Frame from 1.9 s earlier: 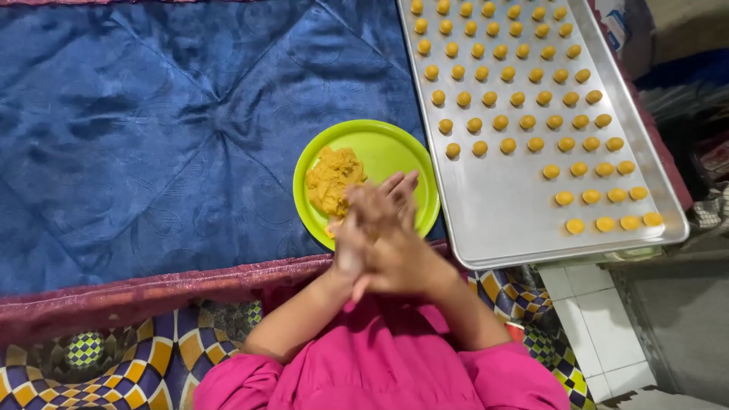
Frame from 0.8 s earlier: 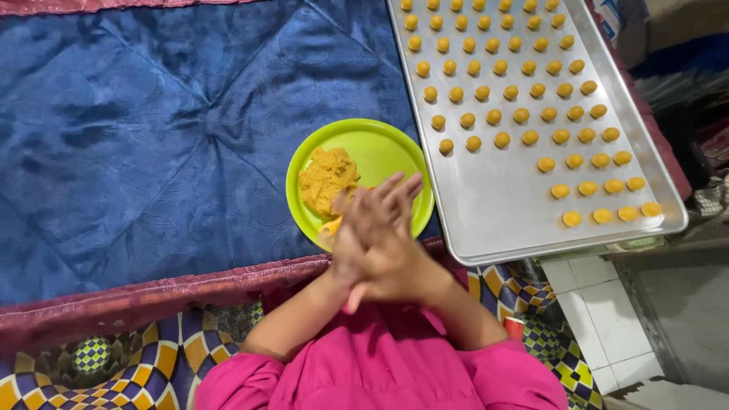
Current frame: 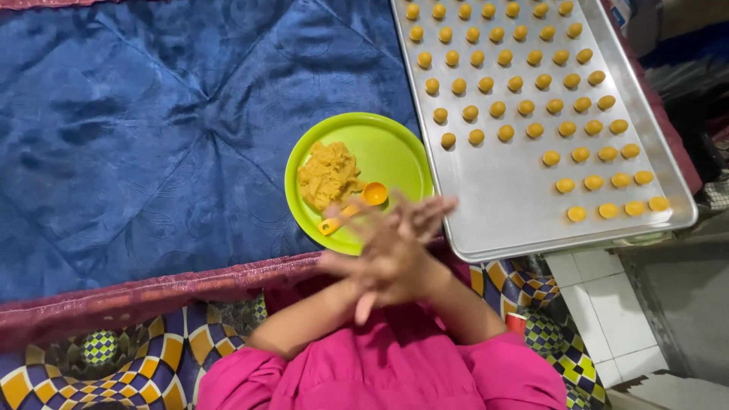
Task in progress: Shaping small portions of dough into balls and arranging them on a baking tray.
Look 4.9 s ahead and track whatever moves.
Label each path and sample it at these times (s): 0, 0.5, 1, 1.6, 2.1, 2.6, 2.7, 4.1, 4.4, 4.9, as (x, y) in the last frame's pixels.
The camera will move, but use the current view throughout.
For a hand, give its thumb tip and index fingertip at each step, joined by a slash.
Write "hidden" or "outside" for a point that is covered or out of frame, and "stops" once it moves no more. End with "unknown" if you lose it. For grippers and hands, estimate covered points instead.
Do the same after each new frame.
yellow dough ball: hidden hidden hidden hidden hidden (376, 224) (379, 224) (413, 240) stops
left hand: (386, 222)/(420, 190) (376, 220)/(388, 217) (363, 225)/(386, 198) (362, 198)/(401, 171) (398, 259)/(428, 203) (369, 186)/(394, 176) (375, 184)/(403, 175) (410, 245)/(425, 213) (404, 250)/(424, 212) (412, 253)/(432, 210)
right hand: (354, 326)/(312, 261) (364, 275)/(350, 192) (346, 331)/(308, 265) (358, 304)/(337, 225) (353, 258)/(351, 205) (397, 232)/(393, 203) (381, 247)/(378, 214) (402, 245)/(419, 230) (404, 250)/(423, 232) (409, 248)/(424, 235)

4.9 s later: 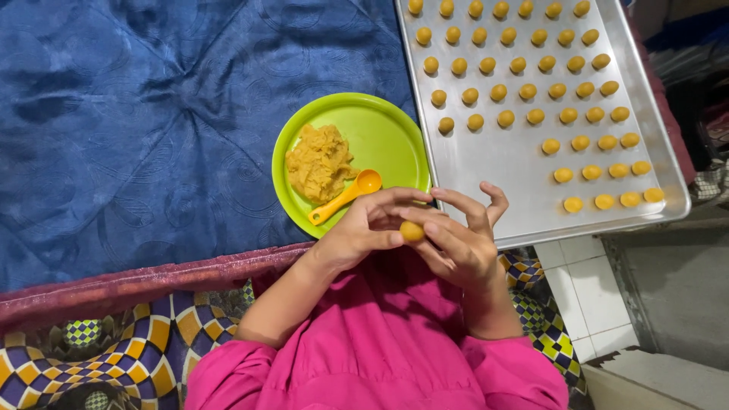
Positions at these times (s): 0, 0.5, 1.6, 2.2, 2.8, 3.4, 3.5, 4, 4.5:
orange measuring spoon: (346, 196) (346, 196) (346, 196) (346, 196) (353, 189) (276, 160) (277, 157) (280, 157) (291, 158)
yellow dough ball: (411, 231) (414, 235) (460, 221) (527, 148) (515, 147) stops
left hand: (406, 239)/(429, 191) (410, 239)/(425, 203) (439, 265)/(447, 172) (405, 246)/(418, 189) (347, 202)/(340, 193) (297, 172)/(292, 168) (297, 170)/(295, 166) (302, 173)/(298, 171) (306, 174)/(302, 171)
right hand: (403, 233)/(420, 222) (402, 233)/(417, 218) (457, 230)/(454, 197) (520, 159)/(529, 143) (436, 196)/(427, 157) (346, 185)/(346, 134) (342, 183)/(343, 135) (348, 150)/(346, 146) (375, 123)/(363, 101)

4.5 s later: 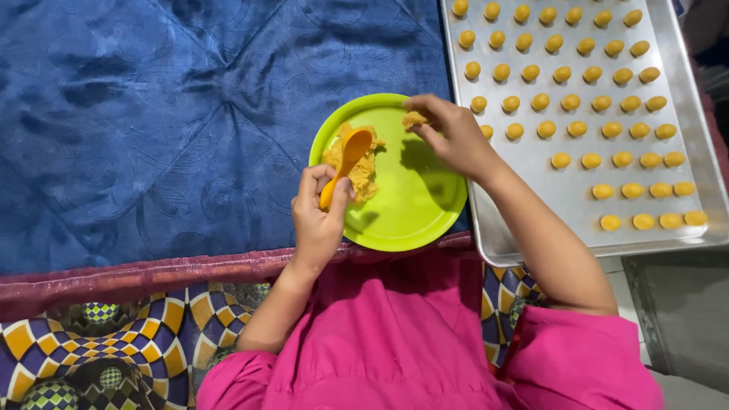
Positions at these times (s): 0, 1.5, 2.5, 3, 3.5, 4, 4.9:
yellow dough ball: (415, 118) hidden (411, 142) (409, 145) (406, 145) hidden hidden
right hand: (414, 128)/(404, 106) (380, 161)/(375, 163) (413, 137)/(396, 133) (412, 142)/(394, 140) (403, 148)/(392, 133) (378, 158)/(373, 144) (371, 165)/(375, 158)

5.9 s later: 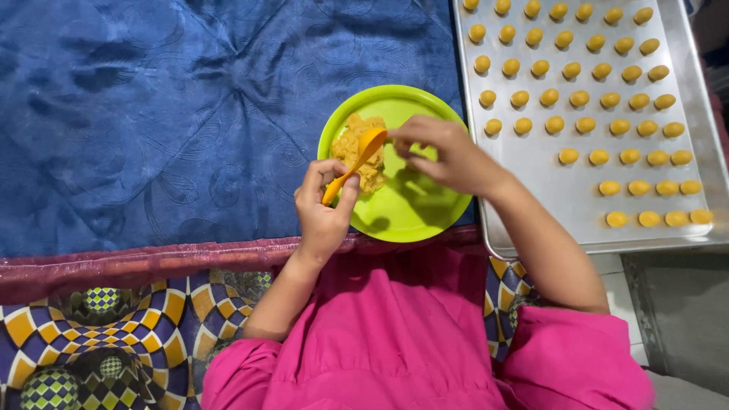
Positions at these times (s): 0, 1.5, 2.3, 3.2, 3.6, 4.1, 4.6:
orange measuring spoon: (355, 165) (359, 166) (358, 167) (365, 164) (371, 163) (377, 171) (386, 177)
yellow dough ball: hidden (425, 117) (428, 126) (425, 128) (424, 129) (395, 157) (407, 155)
left hand: (354, 174)/(347, 172) (359, 176)/(352, 172) (358, 176)/(351, 171) (361, 179)/(362, 166) (365, 174)/(368, 159) (374, 182)/(377, 165) (382, 189)/(387, 176)
right hand: (404, 159)/(391, 149) (428, 131)/(407, 107) (433, 144)/(409, 114) (429, 124)/(412, 124) (419, 137)/(411, 106) (399, 161)/(388, 144) (403, 163)/(409, 132)

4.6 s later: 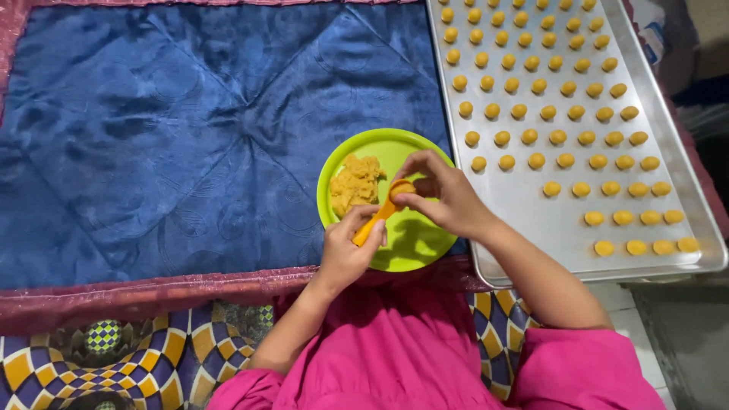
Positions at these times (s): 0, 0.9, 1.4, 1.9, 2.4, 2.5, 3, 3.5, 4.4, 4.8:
orange measuring spoon: (384, 212) (385, 214) (386, 213) (381, 209) (386, 217) (386, 217) (424, 221) stops
yellow dough ball: (402, 191) (406, 200) (405, 197) (399, 190) (397, 193) (404, 190) (417, 259) hidden hidden hidden
left hand: (381, 222)/(385, 211) (381, 221)/(388, 213) (382, 223)/(389, 212) (377, 220)/(383, 208) (383, 225)/(389, 218) (383, 224)/(386, 215) (402, 253)/(402, 207) (363, 269)/(376, 214) (431, 221)/(426, 223) (424, 277)/(399, 224)
right hand: (398, 198)/(402, 171) (406, 185)/(392, 184) (405, 176)/(399, 180) (400, 207)/(391, 175) (396, 195)/(396, 184) (409, 186)/(404, 172) (414, 259)/(416, 254) (390, 301)/(401, 228) (373, 358)/(320, 290) (384, 332)/(347, 255)

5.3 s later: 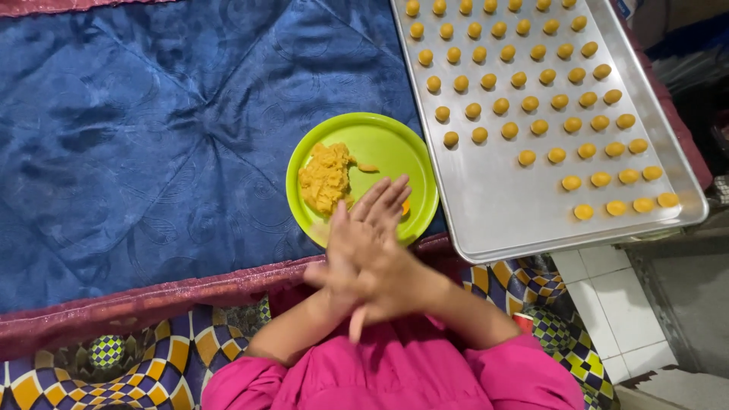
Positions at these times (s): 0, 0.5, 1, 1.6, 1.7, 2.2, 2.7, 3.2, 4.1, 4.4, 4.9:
orange measuring spoon: (404, 207) (404, 207) (404, 207) (404, 207) (404, 207) (404, 207) (404, 207) (404, 207) (306, 177) (294, 179) (304, 179)
yellow dough ball: hidden hidden hidden (366, 227) (387, 230) (415, 234) (575, 168) (544, 188) (527, 189) stops
left hand: (371, 215)/(415, 193) (381, 228)/(426, 205) (385, 283)/(378, 217) (357, 191)/(391, 175) (379, 204)/(405, 177) (408, 232)/(418, 212) (408, 239)/(421, 215) (401, 242)/(410, 222) (319, 203)/(316, 198) (321, 202)/(317, 195) (326, 203)/(325, 198)
right hand: (351, 333)/(310, 267) (353, 335)/(309, 272) (359, 300)/(333, 219) (365, 245)/(362, 212) (379, 234)/(380, 210) (403, 240)/(407, 220) (559, 183)/(568, 163) (543, 204)/(544, 183) (373, 226)/(362, 201) (362, 175)/(347, 146) (352, 168)/(334, 152)

